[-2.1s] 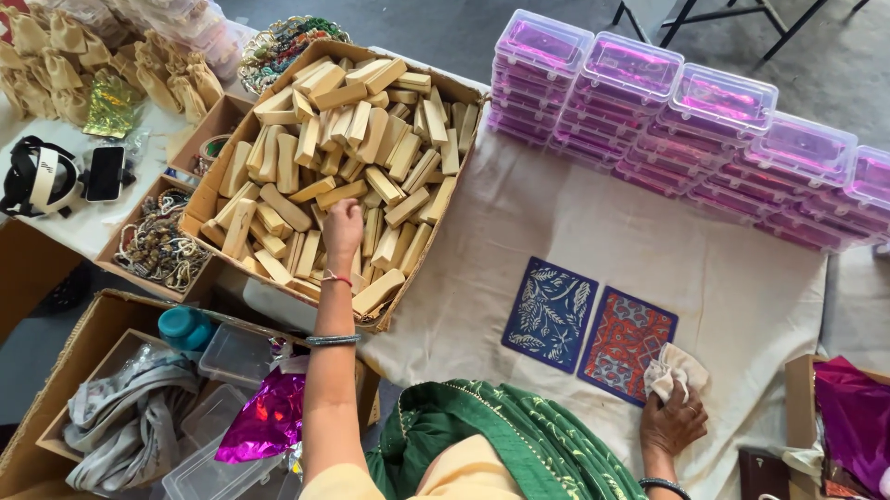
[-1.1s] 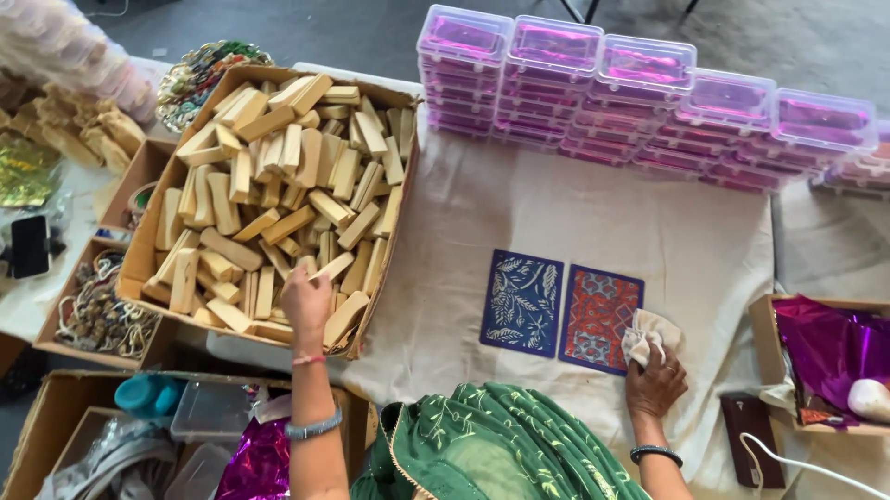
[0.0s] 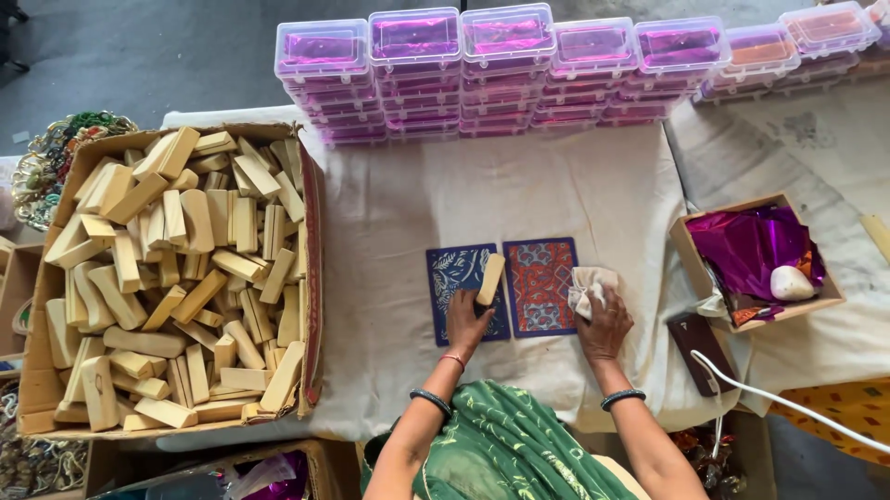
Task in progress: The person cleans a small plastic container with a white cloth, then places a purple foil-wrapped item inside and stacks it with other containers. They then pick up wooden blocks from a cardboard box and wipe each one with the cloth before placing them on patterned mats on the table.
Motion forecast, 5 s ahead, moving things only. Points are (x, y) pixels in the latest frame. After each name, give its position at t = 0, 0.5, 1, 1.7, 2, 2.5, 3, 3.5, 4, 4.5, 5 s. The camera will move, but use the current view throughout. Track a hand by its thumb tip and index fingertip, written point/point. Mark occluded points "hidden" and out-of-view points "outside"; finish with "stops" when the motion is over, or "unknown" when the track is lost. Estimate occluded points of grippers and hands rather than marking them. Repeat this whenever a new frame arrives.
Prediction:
pale wooden block: (489, 279) (487, 278) (485, 280) (486, 280) (490, 274) (487, 276) (494, 276) (490, 264) (483, 268) (469, 281) (475, 279)
white cloth: (592, 290) (505, 266) (497, 255) (497, 261) (490, 278) (489, 281) (492, 257) (521, 267) (524, 273) (468, 260) (478, 286)
left hand: (492, 311)/(477, 289) (489, 304)/(475, 294) (491, 304)/(475, 296) (491, 305)/(476, 293) (476, 308)/(473, 295) (480, 309)/(475, 297) (499, 292)/(474, 276) (492, 284)/(484, 280) (496, 283)/(492, 289) (478, 297)/(483, 298) (482, 304)/(481, 295)
right hand: (577, 310)/(588, 291) (513, 282)/(508, 264) (496, 265)/(485, 251) (498, 283)/(483, 268) (498, 299)/(478, 284) (491, 306)/(478, 291) (499, 258)/(494, 242) (522, 269)/(521, 256) (526, 277)/(527, 263) (468, 275)/(457, 257) (489, 305)/(471, 290)

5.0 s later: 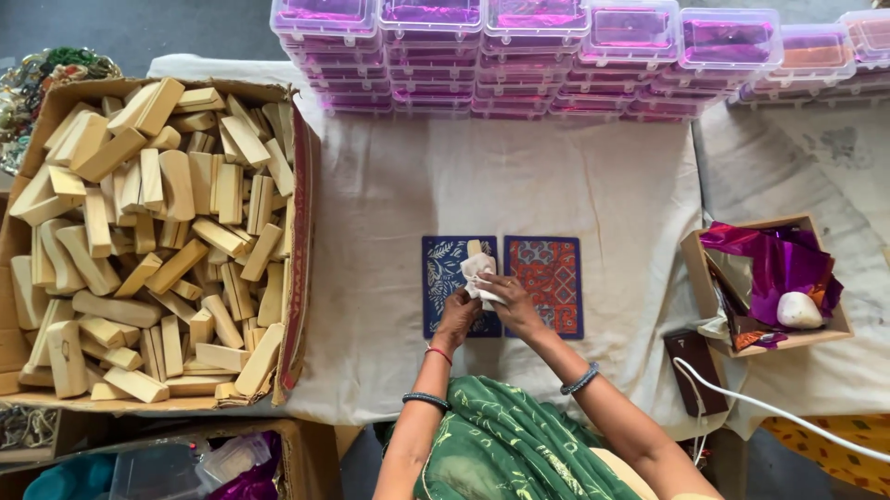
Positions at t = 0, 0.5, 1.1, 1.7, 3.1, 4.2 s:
white cloth: (481, 278) (466, 245) (465, 241) (488, 284) (483, 265) (472, 263)
left hand: (483, 295)/(483, 286) (475, 288)/(483, 288) (472, 282)/(479, 282) (462, 286)/(479, 280) (469, 278)/(481, 294) (462, 277)/(478, 287)
right hand: (491, 299)/(475, 282) (467, 265)/(458, 247) (464, 248)/(458, 232) (501, 310)/(487, 287) (479, 283)/(472, 263) (474, 293)/(463, 271)

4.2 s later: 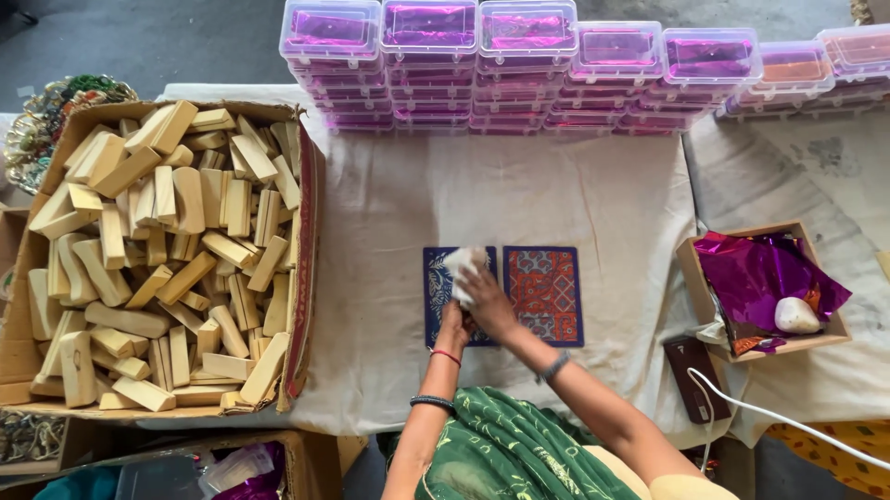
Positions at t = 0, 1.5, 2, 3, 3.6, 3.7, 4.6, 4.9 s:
pale wooden block: (463, 289) (455, 283) (460, 281) (486, 284) (504, 290) (506, 294) (496, 273) (508, 296)
white cloth: (466, 269) (449, 254) (458, 294) (495, 282) (506, 272) (507, 267) (502, 276) (511, 263)
left hand: (457, 285)/(473, 295) (446, 283)/(470, 297) (442, 292)/(463, 284) (476, 297)/(492, 298) (493, 282)/(515, 306) (497, 281)/(515, 304) (482, 275)/(507, 271) (501, 285)/(517, 288)
right hand: (468, 299)/(457, 278) (446, 274)/(439, 252) (462, 324)/(451, 301) (484, 296)/(494, 271) (507, 248)/(506, 249) (512, 246)/(514, 250) (503, 309)/(501, 280) (509, 256)/(516, 234)

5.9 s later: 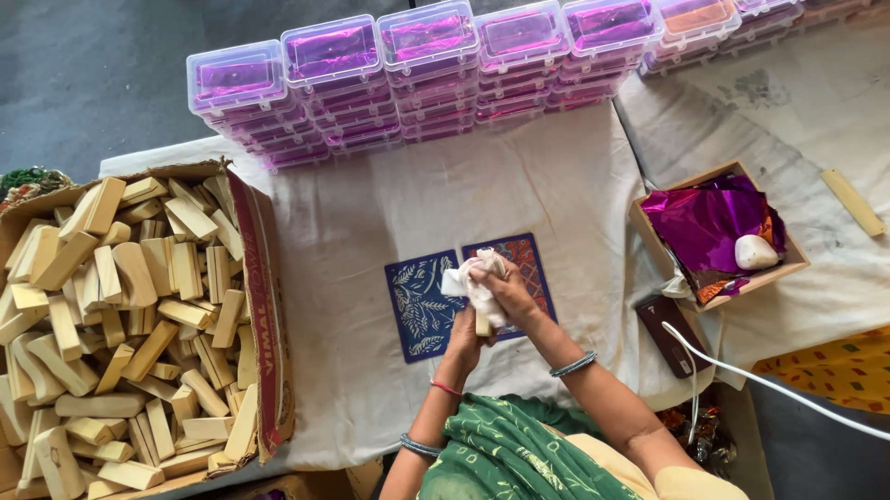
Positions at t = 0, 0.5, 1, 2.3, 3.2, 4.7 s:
pale wooden block: (481, 307) (471, 293) (462, 289) (478, 283) (440, 291) (441, 294)
white cloth: (474, 283) (466, 263) (459, 276) (486, 295) (428, 304) (463, 266)
left hand: (468, 293)/(489, 303) (452, 296)/(474, 285) (435, 284)/(470, 270) (467, 287)/(488, 302) (428, 306)/(442, 296) (423, 296)/(445, 301)
right hand: (473, 272)/(470, 264) (466, 296)/(464, 275) (466, 319)/(455, 296) (480, 292)/(489, 271) (438, 330)/(422, 310) (458, 247)/(465, 248)

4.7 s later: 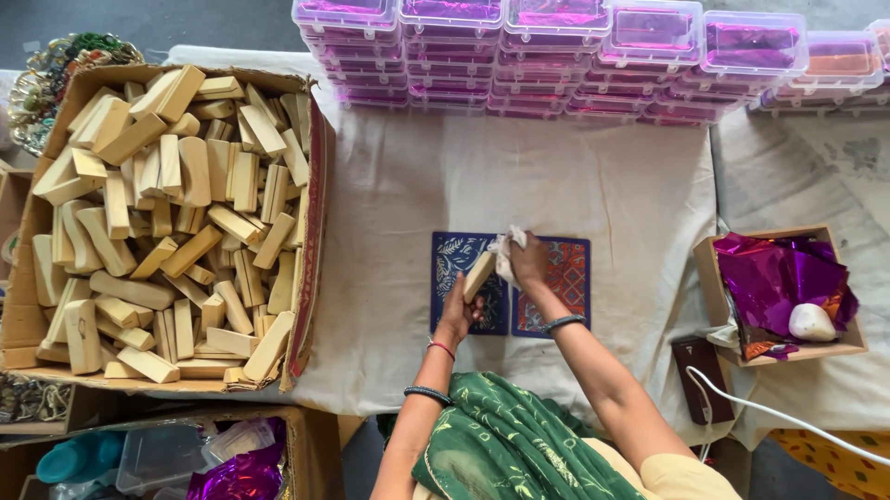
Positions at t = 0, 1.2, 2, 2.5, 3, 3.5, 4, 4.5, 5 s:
pale wooden block: (478, 275) (480, 275) (470, 283) (469, 282) (472, 286) (474, 282) (499, 290) (529, 294) (519, 283)
white cloth: (509, 253) (478, 281) (472, 270) (468, 270) (475, 264) (511, 314) (514, 275) (536, 259) (534, 288)
left hand: (462, 272)/(480, 283) (460, 277)/(475, 279) (438, 274)/(471, 266) (446, 271)/(475, 271) (464, 273)/(477, 287) (463, 280)/(479, 298) (495, 284)/(512, 296) (510, 291)/(524, 323) (500, 284)/(514, 310)
right hand: (510, 233)/(515, 236) (479, 305)/(470, 279) (457, 295)/(456, 271) (462, 258)/(473, 238) (466, 269)/(481, 252) (514, 303)/(523, 296) (496, 285)/(508, 259) (540, 248)/(522, 243) (511, 299)/(519, 282)

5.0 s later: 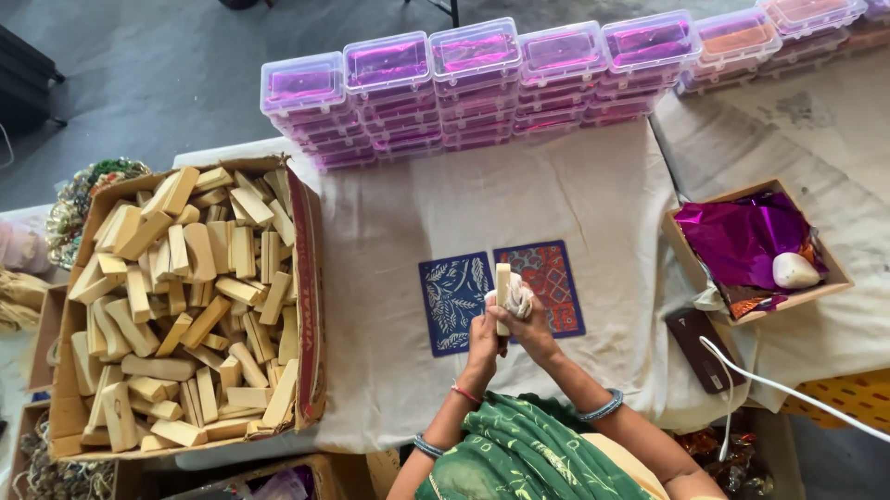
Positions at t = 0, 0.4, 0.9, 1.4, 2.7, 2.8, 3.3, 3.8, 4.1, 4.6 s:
pale wooden block: (503, 297) (500, 299) (493, 298) (493, 314) (477, 295) (481, 301) (462, 300) (485, 314) (484, 317) (483, 334)
white cloth: (513, 297) (515, 297) (491, 315) (498, 260) (472, 289) (474, 275) (479, 328) (480, 291) (479, 278) (486, 315)
left hand: (485, 301)/(504, 323) (495, 287)/(500, 281) (471, 285)/(497, 279) (478, 290)/(502, 293) (463, 282)/(486, 271) (467, 281)/(487, 267) (443, 286)/(466, 273) (462, 294)/(484, 286) (461, 290)/(488, 283) (465, 309)/(487, 312)
right hand: (493, 311)/(500, 295) (495, 306)/(505, 290) (486, 329)/(495, 299) (487, 262)/(488, 262) (469, 294)/(463, 270) (465, 278)/(467, 251) (483, 344)/(473, 324) (480, 302)/(479, 274) (475, 284)/(467, 275) (483, 328)/(492, 317)

